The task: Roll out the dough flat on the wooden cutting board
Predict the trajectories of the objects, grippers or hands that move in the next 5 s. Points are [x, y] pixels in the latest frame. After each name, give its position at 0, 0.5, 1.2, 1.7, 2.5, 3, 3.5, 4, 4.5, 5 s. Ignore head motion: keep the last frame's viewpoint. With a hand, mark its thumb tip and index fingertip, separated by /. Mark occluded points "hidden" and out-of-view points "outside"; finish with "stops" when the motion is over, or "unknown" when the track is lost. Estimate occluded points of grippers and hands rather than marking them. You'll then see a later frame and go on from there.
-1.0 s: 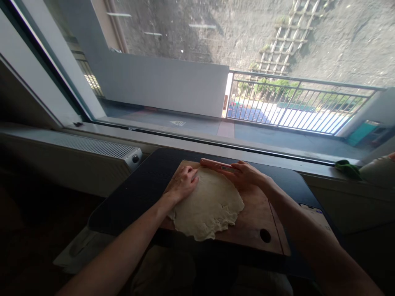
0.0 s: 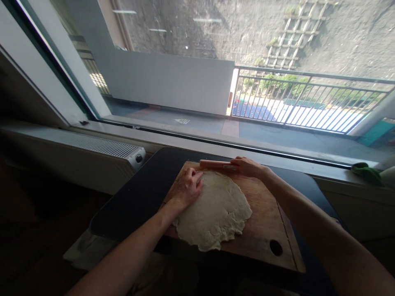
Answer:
wooden rolling pin: [232, 166] [237, 166] [243, 172] [261, 201] [259, 225] [261, 223] [247, 232] [246, 242] [244, 242] [243, 233]
flat sheet of dough: [212, 209] [212, 209] [211, 208] [210, 206] stops
left hand: [203, 179]/[204, 174] [213, 184]/[212, 176] [214, 184]/[212, 176] [227, 189]/[226, 177] [234, 198]/[231, 182] [200, 189]/[202, 176] unknown
right hand: [234, 170]/[231, 167] [237, 169]/[236, 168] [241, 176]/[240, 174] [261, 207]/[259, 204] [260, 226]/[262, 224] [276, 231]/[264, 221] [262, 240]/[248, 229] [258, 250]/[243, 240] [257, 250]/[241, 239] [260, 240]/[246, 229]

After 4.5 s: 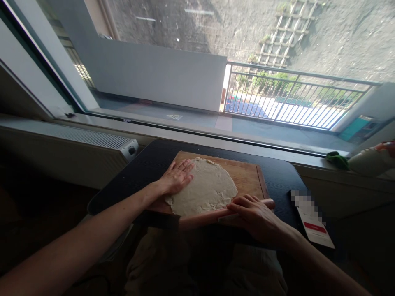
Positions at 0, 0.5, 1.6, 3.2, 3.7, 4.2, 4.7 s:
wooden rolling pin: [228, 213] [228, 206] [263, 183] [285, 191] [288, 193] [245, 215] [237, 213]
flat sheet of dough: [202, 188] [201, 188] [201, 189] [207, 181] [202, 182] stops
left hand: [193, 176]/[194, 165] [193, 176]/[194, 165] [198, 161]/[192, 159] [188, 173]/[186, 159] [201, 189]/[204, 176] [199, 196]/[205, 181] [199, 196]/[205, 182]
right hand: [239, 218]/[226, 210] [241, 210]/[230, 203] [261, 185]/[261, 178] [262, 183]/[266, 178] [280, 185]/[279, 173] [237, 220]/[223, 211] [230, 218]/[217, 210]

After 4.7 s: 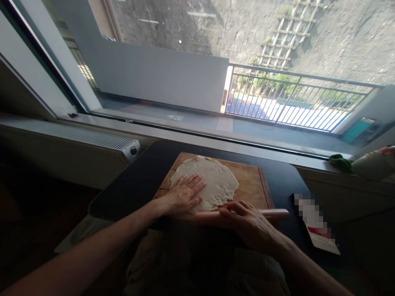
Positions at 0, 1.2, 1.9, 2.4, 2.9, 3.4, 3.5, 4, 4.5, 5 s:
wooden rolling pin: [239, 216] [255, 206] [246, 206] [249, 205] [251, 211] [252, 192] [245, 184] [234, 163] [220, 156] [217, 155]
left hand: [200, 198]/[207, 184] [228, 196]/[231, 184] [228, 197]/[232, 185] [228, 197]/[229, 182] [228, 197]/[229, 183] [228, 197]/[230, 182] [229, 197]/[230, 183] [206, 170]/[203, 159] [201, 173]/[201, 162] [202, 174]/[200, 162]
right hand: [233, 222]/[219, 212] [248, 205]/[249, 193] [245, 201]/[247, 193] [245, 198]/[247, 192] [244, 204]/[246, 200] [243, 189]/[244, 184] [242, 184]/[240, 177] [230, 165]/[225, 161] [216, 157]/[211, 153] [215, 157]/[209, 153]

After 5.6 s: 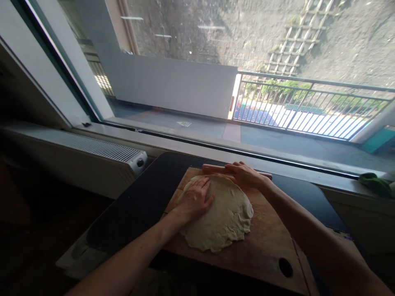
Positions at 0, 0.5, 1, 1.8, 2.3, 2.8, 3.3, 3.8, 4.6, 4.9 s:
wooden rolling pin: [236, 172] [251, 185] [254, 188] [271, 233] [277, 237] [269, 251] [293, 256] [310, 267] [248, 265] [230, 262]
left hand: [214, 194]/[212, 180] [226, 190]/[221, 176] [225, 190]/[222, 176] [226, 191]/[225, 179] [242, 205]/[247, 193] [250, 217]/[253, 201] [250, 221]/[253, 203] [239, 215]/[243, 201] [215, 193]/[218, 188] [194, 179]/[197, 179]
right hand: [233, 174]/[226, 170] [246, 186]/[240, 181] [251, 191]/[245, 186] [261, 227]/[261, 218] [270, 228]/[270, 222] [264, 240]/[264, 230] [288, 256]/[282, 234] [298, 263]/[286, 238] [242, 269]/[228, 253] [224, 268]/[212, 253]

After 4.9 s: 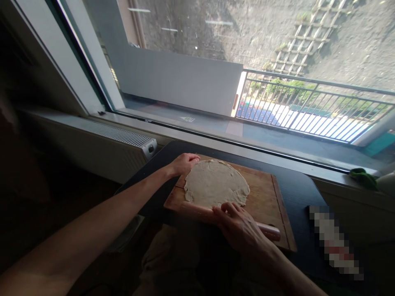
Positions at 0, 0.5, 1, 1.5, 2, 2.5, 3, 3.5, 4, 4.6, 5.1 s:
wooden rolling pin: [227, 220] [210, 222] [205, 219] [229, 180] [226, 180] [174, 177] [184, 176] [186, 182] [185, 182] [276, 193] [283, 209]
left hand: [200, 159]/[202, 162] [181, 166]/[185, 166] [181, 170]/[185, 171] [173, 196]/[180, 191] [170, 192]/[179, 186] [169, 187]/[171, 184] [182, 191]/[176, 179] [186, 194]/[178, 180] [187, 194]/[176, 180] [233, 179]/[233, 172] [232, 185]/[229, 173]
right hand: [222, 224]/[214, 213] [205, 224]/[199, 212] [202, 222]/[198, 213] [219, 180]/[214, 172] [217, 181]/[210, 175] [224, 180]/[217, 170] [235, 183]/[230, 178] [235, 184]/[229, 180] [235, 184]/[230, 180] [264, 188]/[258, 181] [248, 177]/[249, 177]

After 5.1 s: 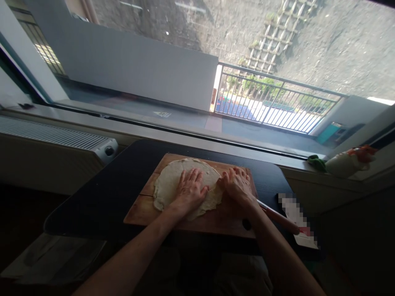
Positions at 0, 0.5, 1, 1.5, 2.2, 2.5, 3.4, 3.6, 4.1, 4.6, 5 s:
wooden rolling pin: [256, 202] [253, 205] [257, 197] [252, 203] [253, 195] [252, 182] [250, 179] [252, 176] [259, 181] stops
flat sheet of dough: [188, 187] [187, 189] [189, 188] [187, 188] [187, 187] [189, 187] [187, 189] [189, 188] [191, 185] [188, 183] [180, 180]
left hand: [208, 186]/[204, 172] [208, 186]/[203, 172] [207, 191]/[205, 183] [209, 191]/[207, 188] [211, 191]/[209, 184] [210, 191]/[209, 183] [213, 200]/[213, 189] [218, 213]/[219, 199] [210, 195]/[211, 196] [206, 187]/[209, 185] [183, 209]/[183, 188]
right hand: [223, 175]/[225, 174] [224, 174]/[225, 169] [224, 173]/[227, 174] [221, 177]/[225, 169] [221, 176]/[221, 168] [220, 170]/[219, 169] [221, 171]/[219, 166] [230, 178]/[228, 169] [238, 171]/[238, 166] [214, 167]/[216, 171] [191, 145]/[193, 149]

